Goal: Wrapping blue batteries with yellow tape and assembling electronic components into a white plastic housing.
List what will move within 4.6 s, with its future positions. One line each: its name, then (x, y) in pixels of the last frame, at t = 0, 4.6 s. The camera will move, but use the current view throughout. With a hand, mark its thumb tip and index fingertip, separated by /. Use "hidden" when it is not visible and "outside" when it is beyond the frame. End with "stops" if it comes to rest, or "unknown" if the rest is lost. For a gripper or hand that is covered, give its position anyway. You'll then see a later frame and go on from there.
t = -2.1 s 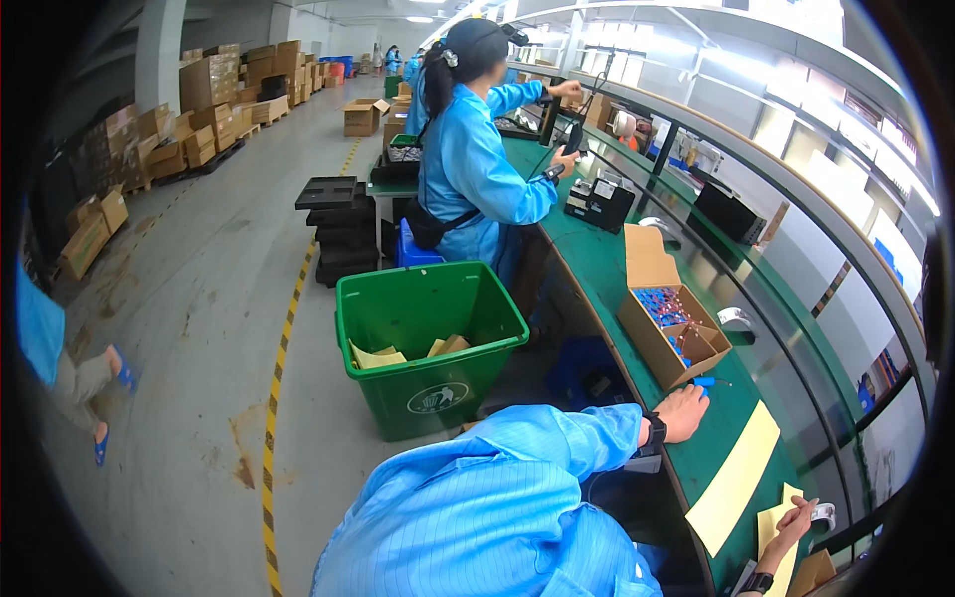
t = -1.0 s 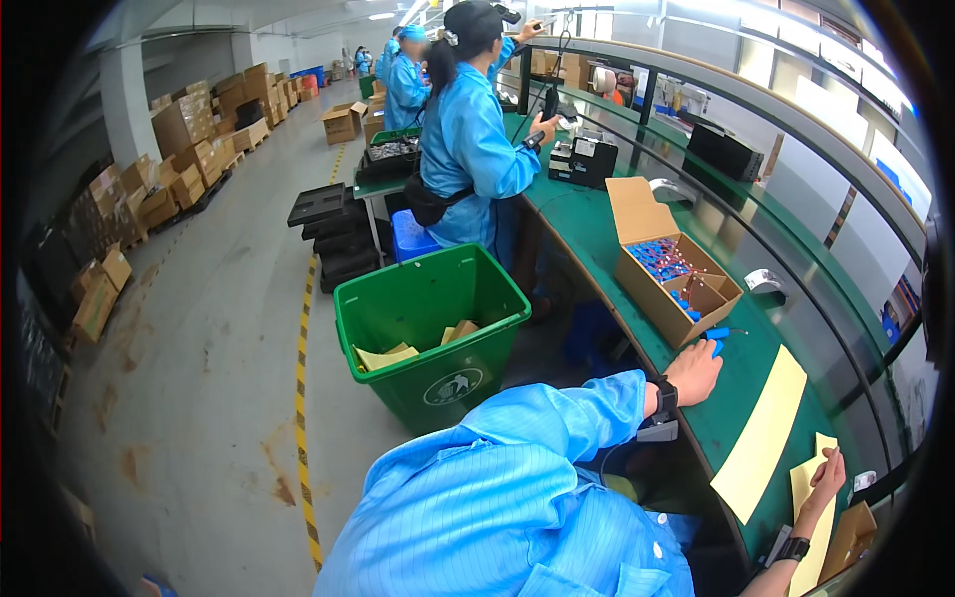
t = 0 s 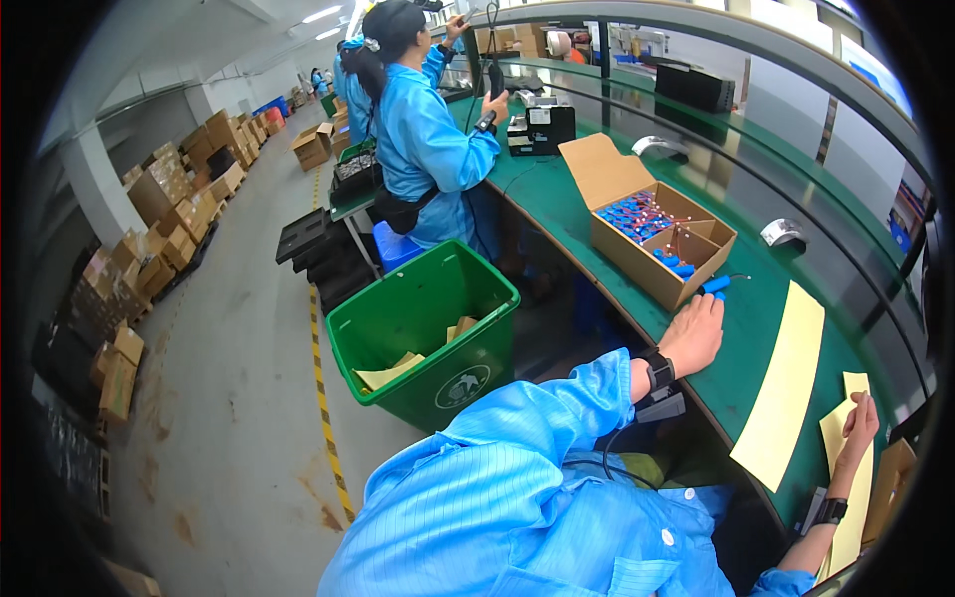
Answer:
right hand: (865, 395)/(853, 398) (851, 432)/(846, 424)

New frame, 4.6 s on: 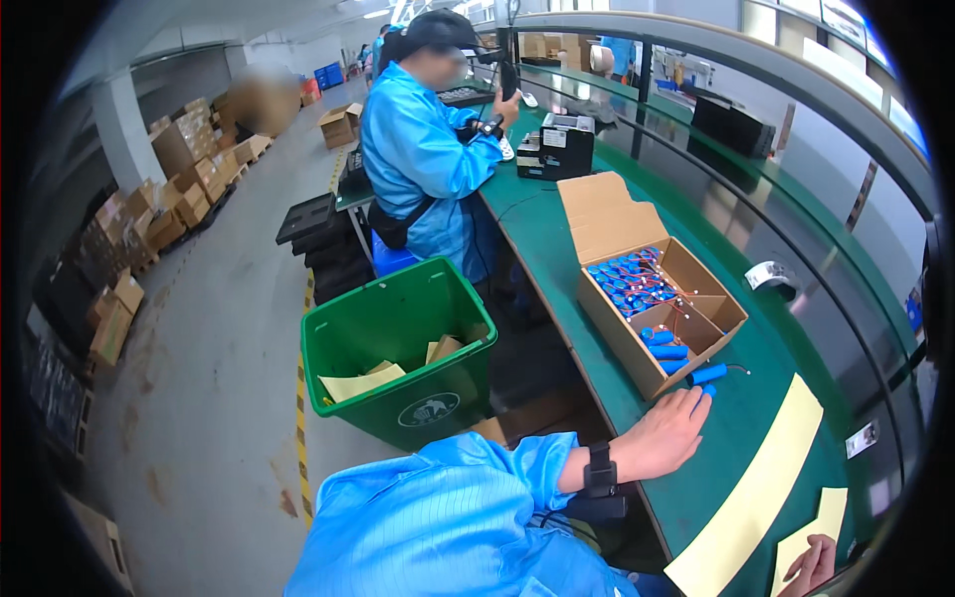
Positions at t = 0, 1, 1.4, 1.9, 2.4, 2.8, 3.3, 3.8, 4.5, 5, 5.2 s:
white plastic housing with circuit board: (768, 276) (768, 276) (768, 276) (768, 276) (768, 276) (768, 276) (768, 276) (768, 276) (768, 276) (847, 413) (853, 411)
left hand: (695, 439)/(705, 396) outside outside (630, 480)/(654, 480) (629, 473)/(651, 472) (627, 478)/(649, 477) (629, 480)/(649, 478) (616, 472)/(645, 470) (729, 480)/(745, 470) (709, 468)/(717, 462) (707, 469)/(716, 465)
right hand: (813, 549)/(812, 537) (820, 520)/(811, 524) (824, 522)/(815, 524) (822, 520)/(814, 522) (823, 516)/(814, 520) (823, 517)/(813, 521) (822, 515)/(814, 520) (814, 518)/(804, 532) (844, 486)/(836, 494) (845, 417)/(852, 400) (853, 409)/(853, 400)

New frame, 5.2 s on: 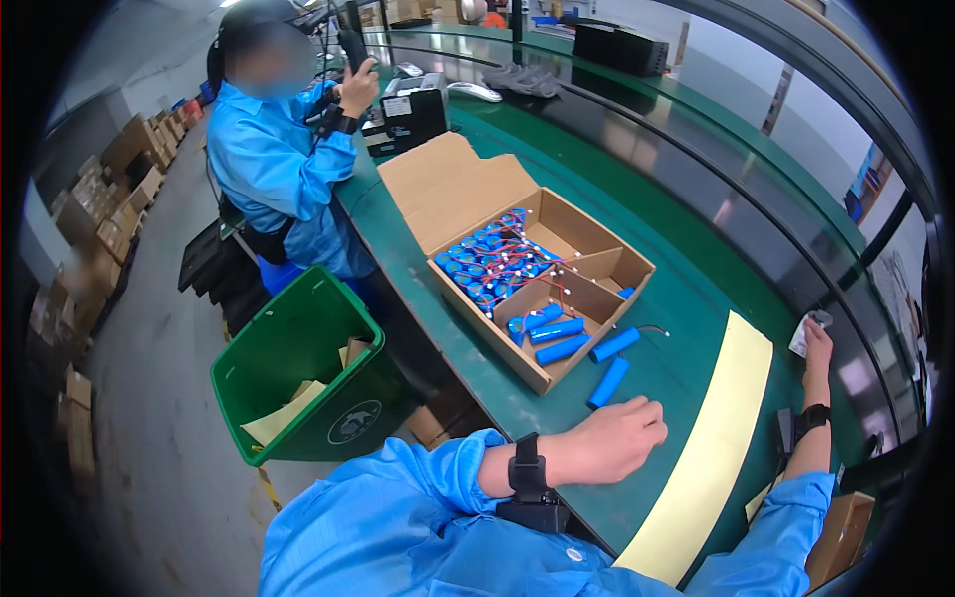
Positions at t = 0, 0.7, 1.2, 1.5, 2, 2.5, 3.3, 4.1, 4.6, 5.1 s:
white plastic housing with circuit board: (807, 333) (819, 520) (703, 479) (701, 442) (725, 500) (707, 504) (697, 494) (686, 477) (703, 502) (697, 501)
left hand: (642, 446)/(651, 441) (675, 371)/(689, 370) (705, 425)/(728, 449) (695, 403)/(721, 415) (720, 439)/(738, 441) (713, 474)/(719, 455) (694, 502)/(672, 517) (678, 509)/(676, 507) (672, 504)/(708, 464) (662, 513)/(702, 476)
right hand: (807, 328)/(805, 318) (841, 460)/(830, 431) (795, 473)/(801, 441) (722, 513)/(719, 489) (754, 501)/(762, 479) (720, 505)/(726, 487) (698, 530)/(711, 520) (685, 529)/(695, 524) (708, 507)/(715, 507) (700, 507)/(706, 504)

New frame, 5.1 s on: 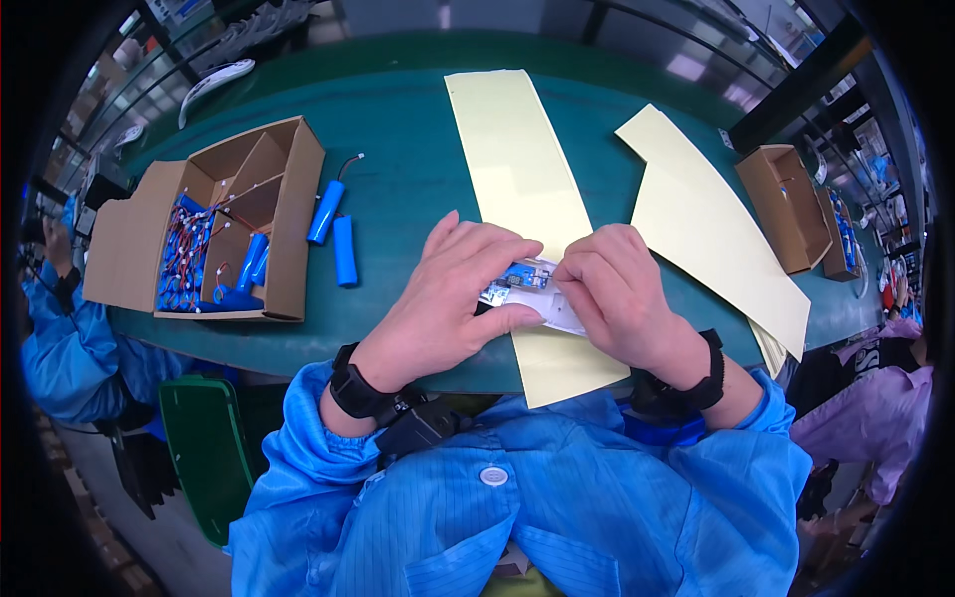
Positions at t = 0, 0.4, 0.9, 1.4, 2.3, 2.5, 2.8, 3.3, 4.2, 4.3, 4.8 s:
white plastic housing with circuit board: (537, 291) (534, 293) (532, 297) (522, 295) (773, 202) (779, 211) (785, 211) (760, 155) (648, 265) stops
yellow tape sheet: (724, 257) (724, 257) (724, 257) (724, 257) (738, 326) (727, 321) (727, 312) (739, 291) stops
left hand: (527, 321)/(535, 251) (531, 326)/(532, 251) (533, 331)/(533, 256) (520, 330)/(526, 257) (686, 329)/(714, 255) (672, 375)/(714, 295) (658, 352)/(706, 287) (657, 234)/(656, 210) (599, 285)/(630, 224) (606, 300)/(637, 222) (617, 277)/(639, 204)
right hand: (568, 281)/(569, 275) (565, 285)/(564, 277) (561, 284)/(564, 273) (537, 295)/(540, 268) (766, 239)/(783, 207) (777, 255)/(793, 223) (782, 256)/(798, 228) (756, 216)/(801, 159) (779, 178)/(779, 177) (769, 176)/(772, 177) (758, 184)/(767, 184)

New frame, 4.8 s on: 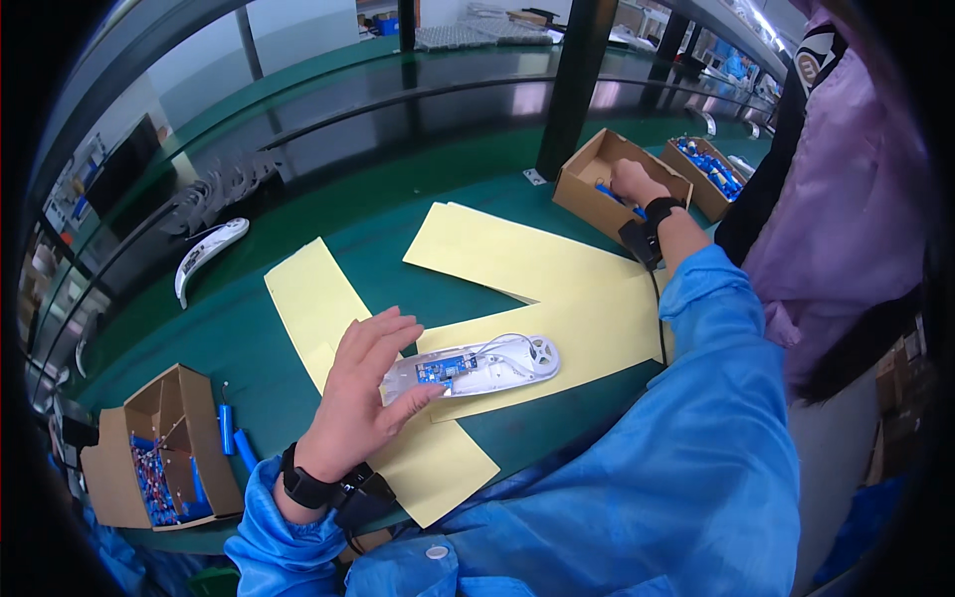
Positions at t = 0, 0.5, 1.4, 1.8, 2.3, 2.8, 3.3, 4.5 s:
white plastic housing with circuit board: (469, 369) (478, 377) (478, 377) (478, 377) (478, 377) (457, 371) stops
blue battery with yellow tape: (609, 193) (563, 193) (549, 223) stops
blue battery with yellow tape: hidden (569, 148) hidden hidden hidden hidden hidden (519, 342)
left hand: (439, 400)/(423, 332) (462, 323)/(460, 300) (431, 336)/(450, 378) (434, 386)/(440, 415) (423, 382)/(444, 410) (443, 399)/(431, 337) (451, 400)/(443, 348) (458, 397)/(448, 346)
right hand: (604, 184)/(614, 177) (577, 128)/(577, 116) (466, 337)/(466, 323) (461, 393)/(454, 386) unknown

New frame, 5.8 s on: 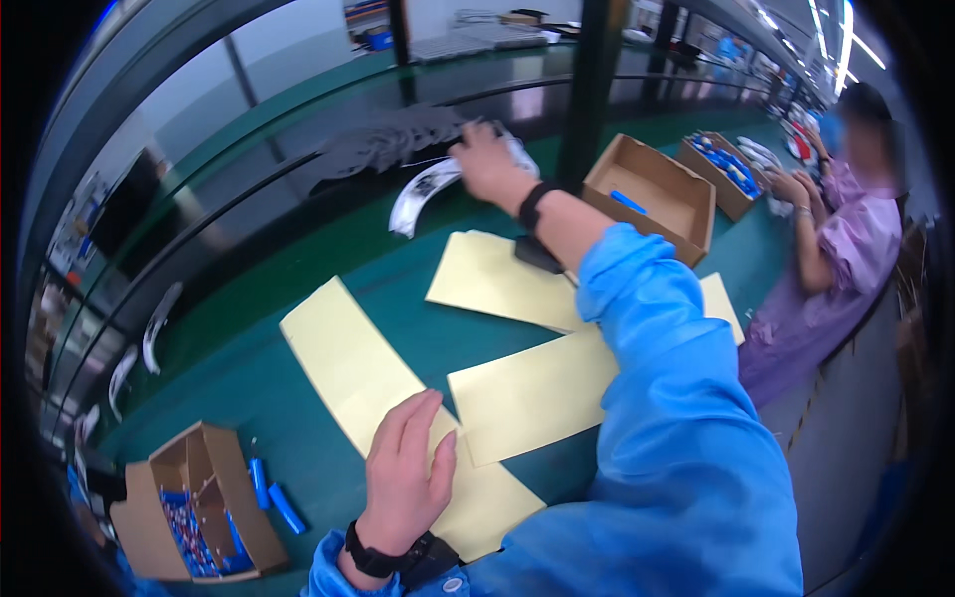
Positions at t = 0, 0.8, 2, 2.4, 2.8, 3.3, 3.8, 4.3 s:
white plastic housing with circuit board: (515, 152) (510, 202) (510, 202) hidden hidden hidden hidden hidden
white plastic housing with circuit board: (427, 185) (499, 427) (515, 466) (518, 469) (518, 482) (516, 477) (519, 474) (526, 476)
left hand: (443, 443)/(433, 405) (470, 476)/(433, 401) (485, 423)/(483, 428) (488, 427)/(488, 429) (524, 518)/(503, 445) unknown
right hand: (462, 169)/(457, 152) (536, 463)/(532, 440) (515, 443)/(509, 437) (520, 445)/(515, 438) (543, 460)/(540, 457) (542, 472)/(537, 461) stops

